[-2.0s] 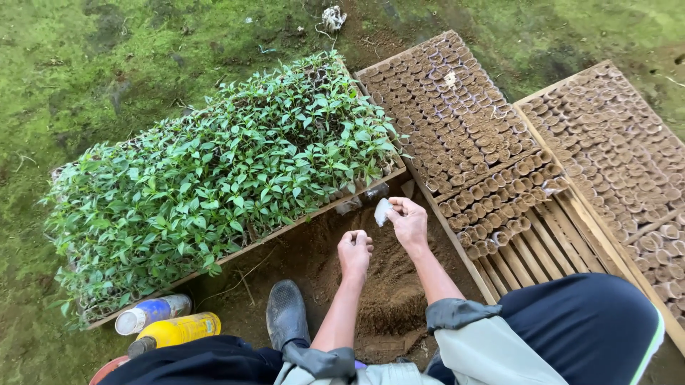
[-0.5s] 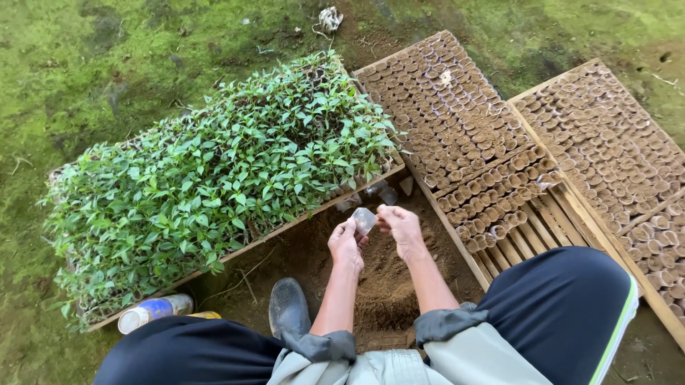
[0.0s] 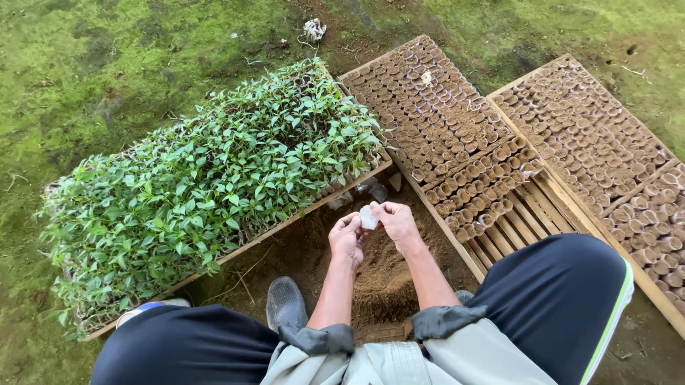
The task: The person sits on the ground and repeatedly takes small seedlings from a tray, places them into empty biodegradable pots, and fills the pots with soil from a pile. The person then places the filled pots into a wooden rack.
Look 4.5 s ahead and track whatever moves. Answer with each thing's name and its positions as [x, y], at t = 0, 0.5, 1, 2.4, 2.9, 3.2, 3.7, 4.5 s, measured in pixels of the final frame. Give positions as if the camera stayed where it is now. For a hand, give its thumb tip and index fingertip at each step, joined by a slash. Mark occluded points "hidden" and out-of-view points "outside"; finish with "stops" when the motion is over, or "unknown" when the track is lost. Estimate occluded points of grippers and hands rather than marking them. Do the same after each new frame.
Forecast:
small tan soil scoop: hidden hidden [358, 218] hidden [374, 239] hidden hidden [380, 219]
left hand: [357, 215]/[355, 215] [351, 216]/[349, 215] [366, 226]/[361, 209] [350, 223]/[354, 222] [352, 223]/[356, 225] [360, 223]/[364, 225] [362, 223]/[365, 226] [373, 224]/[376, 226]
right hand: [369, 202]/[370, 213] [368, 217]/[369, 219] [372, 213]/[372, 217] [361, 259]/[375, 247] [367, 243]/[365, 246] [362, 219]/[367, 223] [375, 222]/[375, 224] [380, 219]/[377, 214]

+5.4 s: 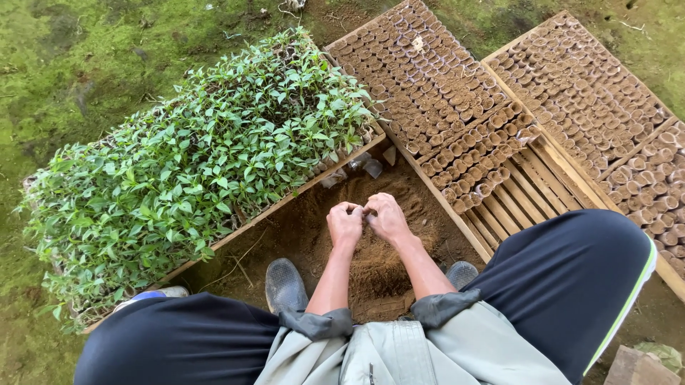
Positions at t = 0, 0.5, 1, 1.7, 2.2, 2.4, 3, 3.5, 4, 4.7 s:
small translucent seedling pot: [364, 214] [356, 217] [355, 213] [342, 205] [340, 204] [340, 207] [352, 209] [352, 208] [351, 207] [347, 205]
left hand: [359, 212]/[363, 211] [346, 212]/[356, 213] [348, 204]/[350, 201] [332, 200]/[339, 191] [327, 200]/[334, 191] [328, 203]/[335, 194] [341, 204]/[346, 196] stops
right hand: [368, 218]/[364, 217] [360, 221]/[359, 220] [368, 218]/[362, 218] [357, 242]/[368, 225] [363, 236]/[359, 237] [359, 205]/[363, 205] [362, 201]/[363, 203] [361, 199]/[357, 195] [362, 202]/[354, 196] [385, 209]/[404, 186]

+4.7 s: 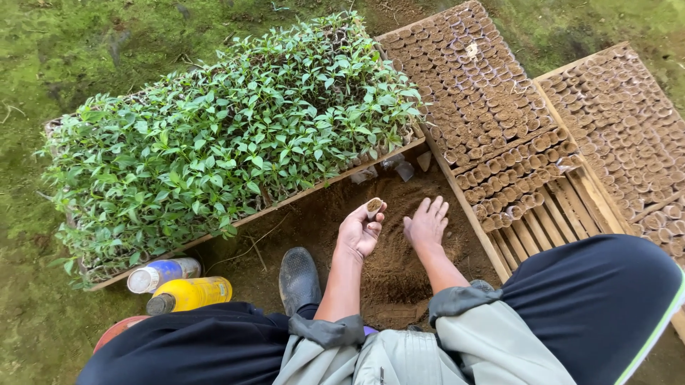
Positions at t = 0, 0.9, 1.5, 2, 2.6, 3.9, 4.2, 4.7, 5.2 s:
small tan soil scoop: hidden [394, 227] [385, 209] [384, 210] hidden [378, 209] [378, 207] hidden hidden
right hand: [406, 219]/[429, 200] [392, 231]/[391, 225] [392, 211]/[388, 201] [395, 213]/[383, 203] [382, 207]/[390, 197] [384, 209]/[382, 202] [386, 208]/[378, 200] [378, 207]/[390, 199] [386, 206]/[389, 210]

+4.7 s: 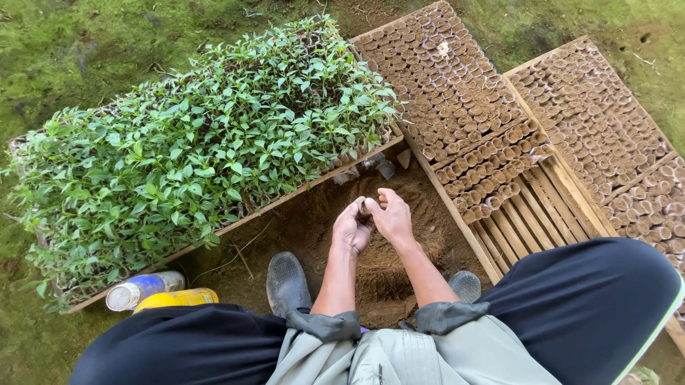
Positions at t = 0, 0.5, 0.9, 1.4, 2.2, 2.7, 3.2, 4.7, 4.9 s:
small translucent seedling pot: [365, 209] [374, 203] [400, 207] [475, 197] [526, 187] stops
small translucent seedling pot: [385, 168] [385, 168] [385, 168] [385, 168] [385, 168] [385, 168] [385, 168] [399, 163] [389, 173]
small tan soil scoop: hidden hidden hidden hidden [443, 197] [411, 198] [376, 200] [352, 200] [353, 200]
left hand: [355, 202]/[361, 197] [364, 198]/[371, 190] [396, 203]/[399, 195] [453, 216]/[438, 204] [458, 206]/[440, 195] [425, 204]/[415, 201] [380, 196]/[384, 208] [359, 202]/[358, 201] [361, 197]/[361, 198]
right hand: [368, 203]/[379, 194] [376, 202]/[379, 205] [409, 203]/[408, 202] [488, 191]/[486, 190] [531, 181]/[529, 180] [527, 180]/[532, 177] [415, 171]/[415, 167] [400, 171]/[402, 171] [390, 174]/[388, 173]

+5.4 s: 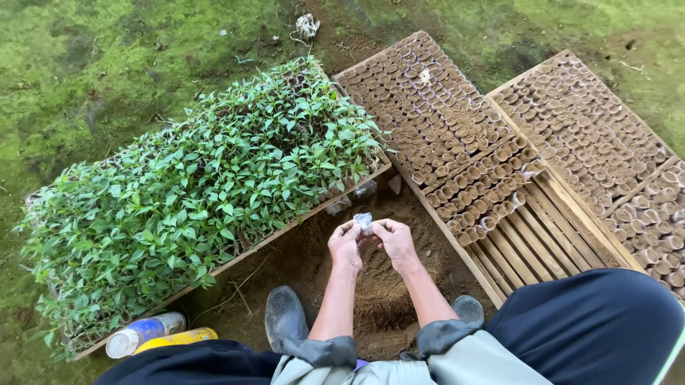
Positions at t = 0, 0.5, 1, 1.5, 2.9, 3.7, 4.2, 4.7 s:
left hand: [357, 224]/[354, 222] [361, 233]/[358, 229] [367, 246]/[364, 227] [366, 236]/[368, 237] [351, 235]/[353, 234] [362, 241]/[363, 241] stops
right hand: [372, 225]/[370, 226] [374, 232]/[371, 230] [373, 236]/[371, 233] [375, 234]/[373, 231] [357, 279]/[360, 271] [371, 240]/[371, 237] [374, 231]/[371, 229] [376, 236]/[369, 227]

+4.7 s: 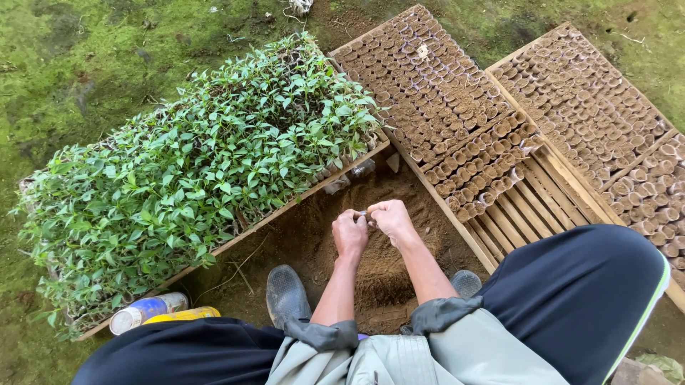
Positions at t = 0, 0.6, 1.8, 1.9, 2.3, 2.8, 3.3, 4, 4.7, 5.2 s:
small translucent seedling pot: [363, 217] [367, 219] [358, 211] [360, 213] [350, 211] [347, 214] [350, 214] [353, 214] [349, 212] [348, 210]
small tan soil scoop: [369, 213] hidden hidden hidden hidden [371, 224] [357, 213] [357, 210] [365, 229] [369, 240]
left hand: [364, 220]/[366, 219] [366, 219]/[370, 219] [349, 209]/[353, 203] [351, 209]/[356, 203] [337, 201]/[347, 196] [331, 206]/[344, 204] [336, 207]/[346, 207] [339, 209]/[349, 207] [335, 209]/[347, 208] [333, 207]/[347, 205]
right hand: [374, 216]/[368, 208] [371, 215]/[373, 217] [375, 213]/[378, 207] [362, 223]/[361, 218] [352, 263]/[358, 249] [368, 224]/[367, 221] [361, 210]/[358, 204] [366, 210]/[359, 200] [363, 248]/[364, 239] [366, 248]/[361, 249]

